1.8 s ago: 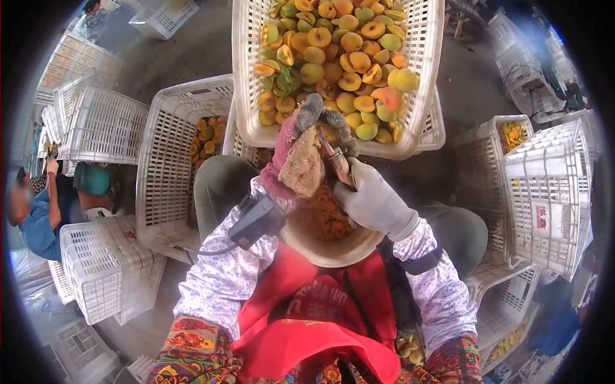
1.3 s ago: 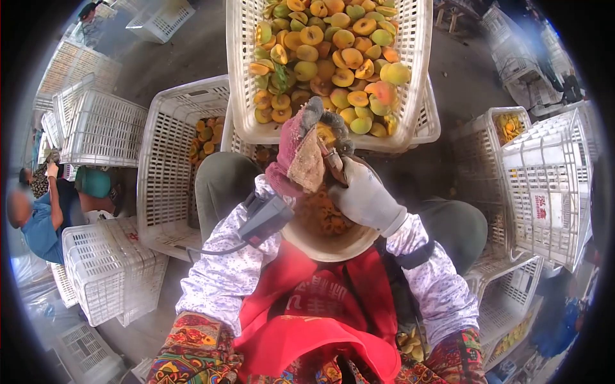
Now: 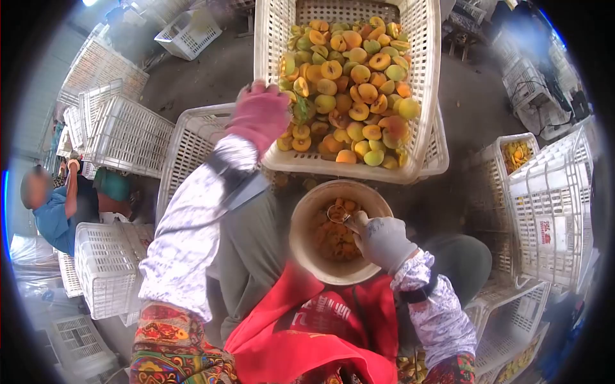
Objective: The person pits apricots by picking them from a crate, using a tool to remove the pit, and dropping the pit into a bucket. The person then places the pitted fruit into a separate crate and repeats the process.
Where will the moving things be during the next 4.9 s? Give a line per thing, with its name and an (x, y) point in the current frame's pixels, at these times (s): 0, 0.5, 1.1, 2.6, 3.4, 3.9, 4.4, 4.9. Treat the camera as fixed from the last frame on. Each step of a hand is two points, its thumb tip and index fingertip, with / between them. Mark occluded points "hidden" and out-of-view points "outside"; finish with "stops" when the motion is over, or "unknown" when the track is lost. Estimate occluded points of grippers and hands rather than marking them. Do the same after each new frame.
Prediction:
metal loop pitting tool with wooden handle: (348, 220) (364, 208) (351, 173) (342, 222) (364, 186) (365, 177) (414, 160) (405, 163)
yellow-orange apricot half: hidden (291, 116) (335, 163) (249, 151) hidden hidden hidden hidden
bright yellow apricot half: hidden hidden hidden hidden (318, 129) (316, 145) hidden hidden
orange apricot half: (346, 157) (346, 157) (346, 157) (346, 157) (346, 157) (346, 157) (346, 157) (338, 140)
left hand: (286, 115)/(283, 99) (284, 113)/(288, 96) (342, 173)/(342, 147) (220, 128)/(238, 128) (318, 134)/(324, 126) (298, 138)/(324, 129) (337, 147)/(336, 134) (334, 125)/(345, 124)
right hand: (355, 234)/(361, 221) (368, 215)/(376, 204) (357, 193)/(366, 180) (346, 239)/(352, 229) (366, 208)/(375, 195) (364, 196)/(375, 184) (402, 182)/(412, 171) (398, 186)/(406, 179)

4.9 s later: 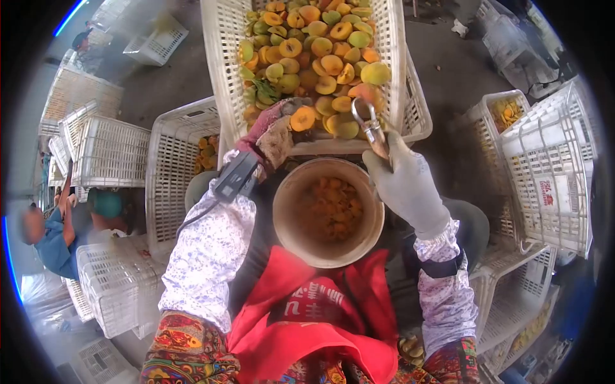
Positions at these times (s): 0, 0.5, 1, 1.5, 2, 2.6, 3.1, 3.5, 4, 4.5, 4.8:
metal loop pitting tool with wooden handle: (373, 131) (323, 149) (312, 156) (306, 163) (309, 175) (335, 210) (367, 178) (380, 162) (408, 137) (329, 157) (321, 149)
orange apricot half: (303, 118) (305, 136) (299, 136) (293, 139) (299, 151) hidden hidden hidden hidden hidden hidden
greenish-yellow apricot half: hidden hidden hidden hidden hidden hidden hidden hidden (344, 131) (305, 141) (302, 137)
left hand: (294, 103)/(308, 101) (290, 118)/(310, 119) (279, 106)/(302, 118) (275, 109)/(302, 123) (285, 109)/(310, 128) (242, 129)/(238, 110) (332, 104)/(330, 94) (218, 134)/(214, 108) (344, 141)/(335, 125) (298, 138)/(306, 114) (318, 145)/(322, 125)
right hand: (369, 157)/(377, 148) (329, 177)/(338, 147) (320, 178)/(321, 154) (307, 183)/(311, 169) (309, 209)/(308, 217) (348, 224)/(354, 214) (378, 195)/(386, 185) (384, 177)/(396, 170) (408, 155)/(420, 151) (333, 183)/(344, 168) (329, 176)/(337, 154)

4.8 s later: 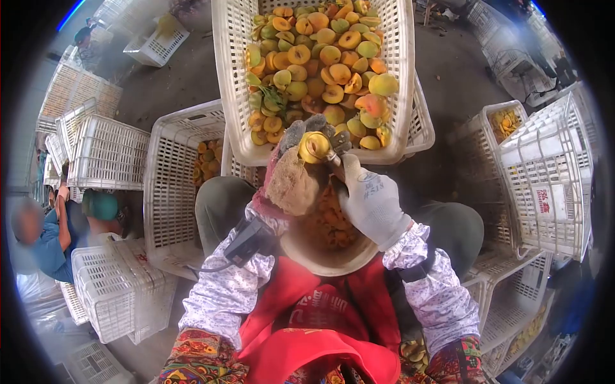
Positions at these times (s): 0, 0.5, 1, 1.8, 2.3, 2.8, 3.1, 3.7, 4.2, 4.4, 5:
metal loop pitting tool with wooden handle: (332, 159) (321, 168) (320, 174) (320, 173) (317, 175) (314, 191) (343, 221) (348, 211) (354, 204) (348, 182) (353, 205)
greenish-yellow apricot half: (313, 147) (307, 150) (309, 152) (313, 153) (311, 155) (302, 158) (191, 158) hidden hidden hidden hidden
sprig of green leaves: (270, 97) (270, 97) (270, 97) (270, 97) (270, 97) (270, 97) (270, 97) (267, 107) (264, 119) (267, 118) (328, 190)
apricot pit with yellow flesh: hidden hidden hidden hidden hidden (307, 172) (329, 217) (336, 205) (339, 200) (334, 173) (338, 194)
left hand: (329, 155)/(334, 135) (290, 136)/(311, 134) (288, 116)/(308, 132) (310, 122)/(324, 141) (291, 117)/(309, 130) (292, 123)/(308, 140) (176, 139)/(189, 135) (264, 104)/(262, 98) (250, 133)/(250, 123) (238, 116)/(253, 108) (329, 212)/(334, 190)
right hand: (339, 187)/(348, 165) (329, 199)/(332, 168) (319, 197)/(322, 182) (316, 192)/(319, 184) (317, 201)/(312, 193) (314, 220)/(315, 226) (345, 234)/(352, 223) (358, 225)/(366, 215) (361, 221)/(369, 206) (354, 202)/(363, 194) (358, 224)/(367, 210)

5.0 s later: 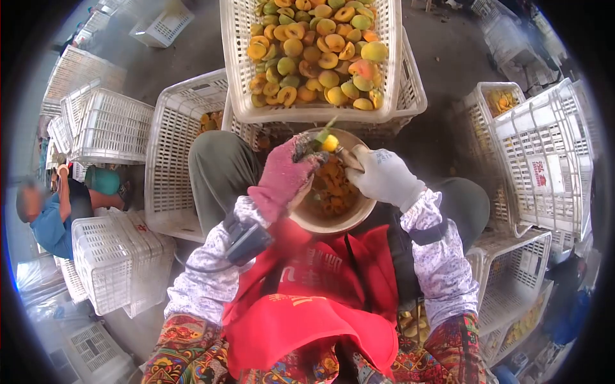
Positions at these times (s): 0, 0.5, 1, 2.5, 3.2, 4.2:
metal loop pitting tool with wooden handle: (344, 154) (348, 174) (325, 137) (338, 100) (308, 115) (306, 106)
apricot half with green skin: hidden hidden (317, 167) (319, 131) (284, 104) (282, 93)
sprig of green leaves: (319, 136) (312, 183) (304, 145) hidden hidden hidden
left hand: (319, 154)/(324, 135) (304, 151)/(313, 148) (307, 170)/(306, 146) (283, 148)/(285, 128) (298, 120)/(291, 92) (256, 95)/(276, 82)
right hand: (348, 172)/(357, 160) (362, 185)/(366, 173) (317, 167)/(322, 141) (321, 127)/(319, 130) (314, 131)/(318, 114) (310, 127)/(312, 103)

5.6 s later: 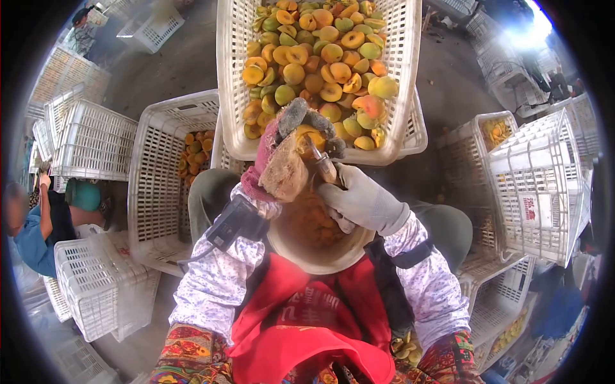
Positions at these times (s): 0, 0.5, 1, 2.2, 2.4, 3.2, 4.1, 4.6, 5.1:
metal loop pitting tool with wooden handle: (322, 162) (323, 166) (332, 161) (323, 171) (320, 176) (336, 224) (346, 161) (385, 145) (350, 154)
apricot half with green skin: (309, 139) (308, 144) (322, 146) (321, 146) (321, 151) (197, 170) hidden hidden hidden
left hand: (296, 113)/(316, 127) (301, 110)/(327, 129) (314, 114)/(329, 130) (315, 126)/(331, 128) (325, 120)/(338, 144) (193, 155)/(181, 133) (301, 120)/(293, 103) (320, 132)/(315, 105) (319, 144)/(323, 125)
right hand: (321, 189)/(321, 186) (320, 202)/(323, 210) (334, 184)/(343, 167) (324, 191)/(326, 183) (312, 205)/(314, 196) (347, 235)/(355, 223) (349, 177)/(361, 169) (379, 161)/(393, 156) (350, 171)/(360, 163)

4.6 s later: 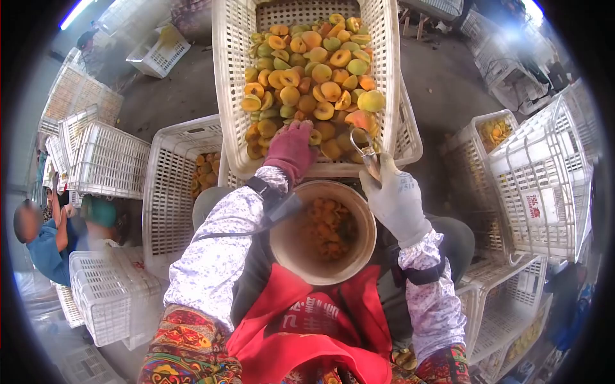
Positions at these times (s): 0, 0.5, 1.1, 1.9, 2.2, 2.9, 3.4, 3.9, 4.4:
metal loop pitting tool with wooden handle: (369, 156) (339, 168) (322, 180) (329, 172) (327, 174) (320, 183) (317, 185) (324, 177) (318, 183)
golden apricot half: (313, 137) (315, 144) (317, 155) (315, 159) (310, 162) (310, 163) (309, 165) (307, 158) (309, 166)
left hand: (315, 149)/(309, 124) (310, 161)/(313, 143) (319, 170)/(312, 136) (320, 168)/(310, 138) (290, 138)/(307, 138) (300, 135)/(315, 144) (304, 132)/(317, 149) (300, 137)/(324, 146) (305, 130)/(321, 139)
right hand: (365, 172)/(377, 167) (339, 184)/(349, 175) (328, 198)/(335, 179) (339, 191)/(340, 177) (339, 198)/(340, 181) (316, 206)/(321, 190) (314, 210)/(311, 201) (314, 206)/(315, 209) (314, 209)/(313, 206)

